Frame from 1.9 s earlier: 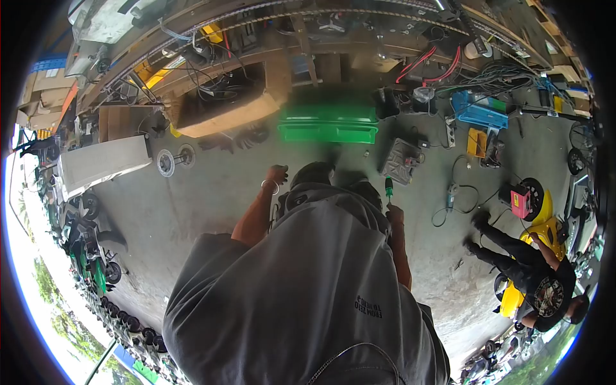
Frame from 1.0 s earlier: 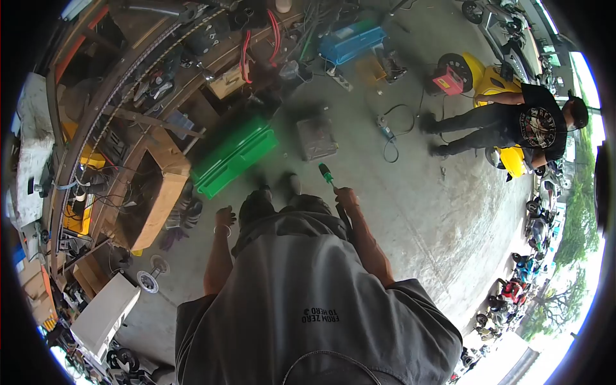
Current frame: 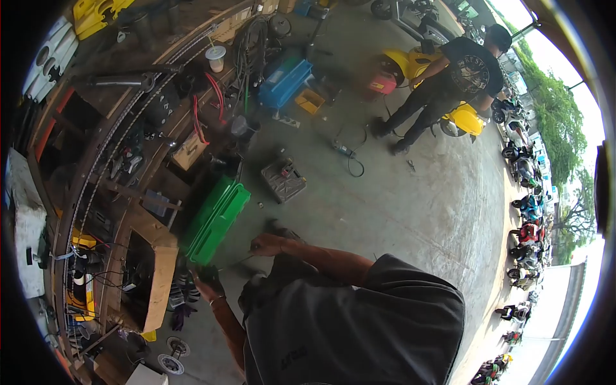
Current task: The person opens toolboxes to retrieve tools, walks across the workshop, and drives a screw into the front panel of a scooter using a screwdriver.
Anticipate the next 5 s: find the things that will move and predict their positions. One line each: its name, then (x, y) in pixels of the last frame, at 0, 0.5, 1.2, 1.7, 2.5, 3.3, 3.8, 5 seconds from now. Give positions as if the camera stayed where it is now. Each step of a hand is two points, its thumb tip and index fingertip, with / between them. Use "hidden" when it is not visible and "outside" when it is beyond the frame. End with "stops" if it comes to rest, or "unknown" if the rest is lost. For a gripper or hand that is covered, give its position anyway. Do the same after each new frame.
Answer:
green metal cantilever toolbox: (217, 220) (217, 220) (217, 220) (217, 220) (217, 220) (213, 225) (207, 225) (226, 234)
green and black handled screwdriver: (212, 274) (205, 310) hidden hidden hidden (248, 292) stops
left hand: (191, 270)/(198, 263) (206, 298)/(206, 306) (264, 278)/(257, 285) (262, 283)/(255, 292) (261, 274)/(254, 279) (248, 288)/(246, 291) stops
right hand: (251, 254)/(254, 252) (241, 226)/(245, 225) (310, 218)/(314, 220) (296, 230)/(295, 231) (230, 199)/(229, 197) (211, 210)/(206, 208) (215, 225)/(208, 218) (246, 245)/(249, 243)

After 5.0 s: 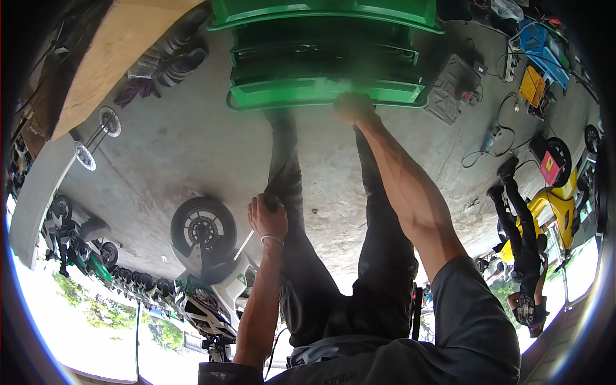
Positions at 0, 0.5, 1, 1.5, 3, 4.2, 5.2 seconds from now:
green metal cantilever toolbox: (325, 53) (335, 72) (334, 75) (335, 67) (329, 69) stops
green and black handled screwdriver: (269, 206) (268, 205) (278, 205) (276, 203) (278, 196) stops
left hand: (275, 202)/(268, 199) (274, 201)/(267, 198) (283, 201)/(277, 199) (283, 201)/(276, 198) (283, 194)/(278, 192) (284, 188)/(278, 186) (284, 188)/(277, 186)
right hand: (335, 109)/(342, 109) (344, 125)/(349, 124) (356, 73)/(361, 56) (360, 31)/(365, 20) (316, 29)/(314, 10) (336, 31)/(340, 19) (355, 28)/(363, 14)

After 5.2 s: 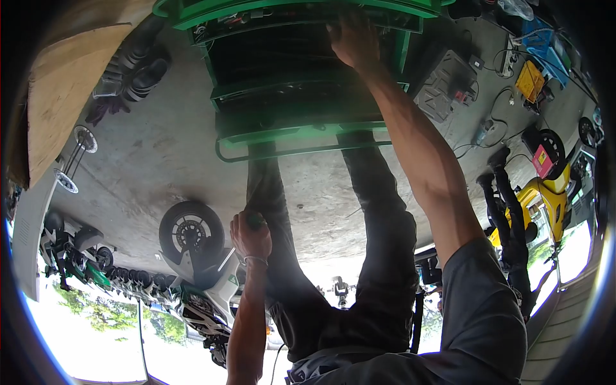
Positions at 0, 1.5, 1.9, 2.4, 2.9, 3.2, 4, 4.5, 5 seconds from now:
green metal cantilever toolbox: (306, 72) (280, 73) (293, 66) (306, 86) (310, 82) (295, 59) (283, 86) stops
green and black handled screwdriver: (253, 222) (244, 226) (243, 224) (243, 222) (246, 224) (240, 230) (331, 272) (346, 321) (398, 295)
left hand: (259, 218)/(252, 217) (248, 221)/(243, 220) (247, 223)/(242, 219) (248, 221)/(242, 217) (251, 220)/(246, 219) (249, 226)/(241, 220) (348, 275)/(340, 264) (343, 325)/(340, 320) (396, 297)/(400, 292)
right hand: (333, 27)/(343, 9) outside outside (341, 111)/(371, 98) (336, 134)/(328, 134) (339, 56)/(324, 60) (434, 165)/(438, 142) (336, 305)/(345, 300) (334, 307)/(329, 301)

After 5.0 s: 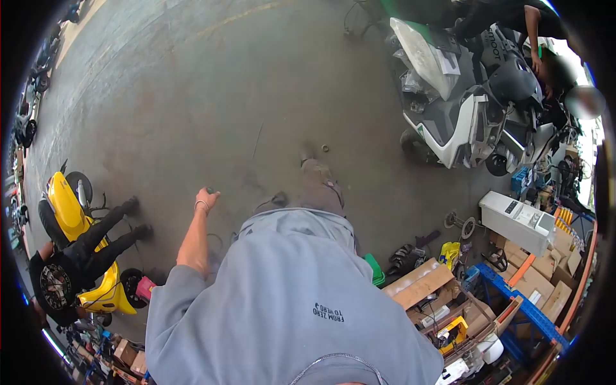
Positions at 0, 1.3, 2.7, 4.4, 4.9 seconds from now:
green and black handled screwdriver: (210, 193) (135, 61) (82, 45) (39, 123) (33, 156)
left hand: (219, 198)/(211, 195) (141, 54)/(139, 57) (86, 39)/(86, 42) (38, 121)/(40, 123) (32, 153)/(35, 156)
right hand: (345, 241)/(348, 241) (230, 8)/(233, 15) (121, 5)/(124, 11) (37, 96)/(39, 94) (33, 126)/(34, 125)

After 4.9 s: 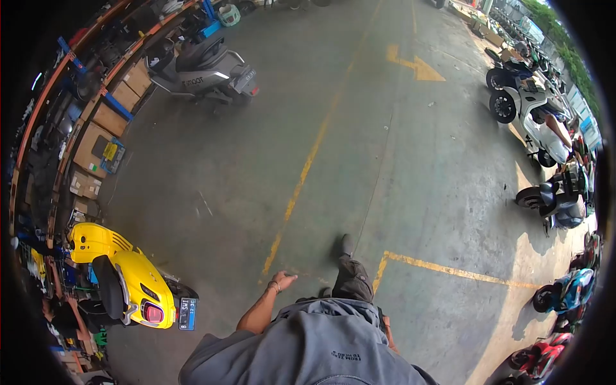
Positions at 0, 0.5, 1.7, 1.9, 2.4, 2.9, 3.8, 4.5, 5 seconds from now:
green and black handled screwdriver: (287, 275) (275, 191) hidden hidden (291, 19) (304, 5) outside outside outside
left hand: (295, 278)/(285, 274) (284, 181)/(281, 191) (295, 62)/(292, 69) (298, 50)/(296, 56) (297, 17)/(293, 21) (309, 3)/(307, 6) outside outside outside
right hand: (377, 312)/(375, 313) (380, 129)/(380, 132) (331, 34)/(332, 38) (333, 19)/(334, 23) (340, 20)/(341, 23) (342, 12)/(343, 15) outside outside outside

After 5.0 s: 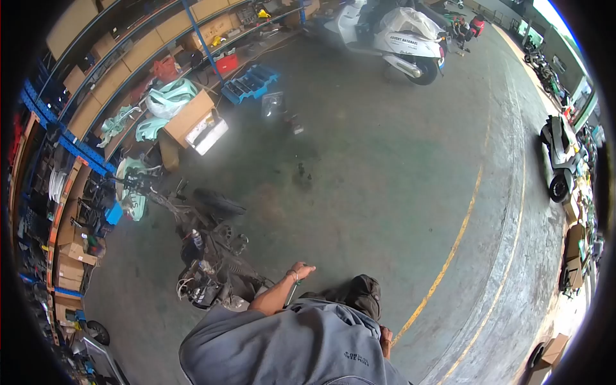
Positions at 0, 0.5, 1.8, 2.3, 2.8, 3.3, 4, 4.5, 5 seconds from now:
green and black handled screwdriver: (297, 279) hidden hidden hidden (456, 53) hidden hidden (450, 34) hidden
left hand: (314, 270)/(307, 273) (356, 197)/(347, 199) (430, 86)/(424, 89) (445, 69)/(440, 71) (459, 53)/(456, 55) (457, 53)/(455, 55) (456, 41)/(453, 42) (451, 33)/(449, 35) (444, 35)/(444, 36)
right hand: (382, 325)/(379, 328) (430, 221)/(429, 224) (474, 103)/(473, 107) (478, 90)/(477, 93) (481, 73)/(480, 76) (483, 57)/(483, 60) (478, 50)/(477, 52) (467, 38)/(467, 39) (443, 23)/(443, 25)

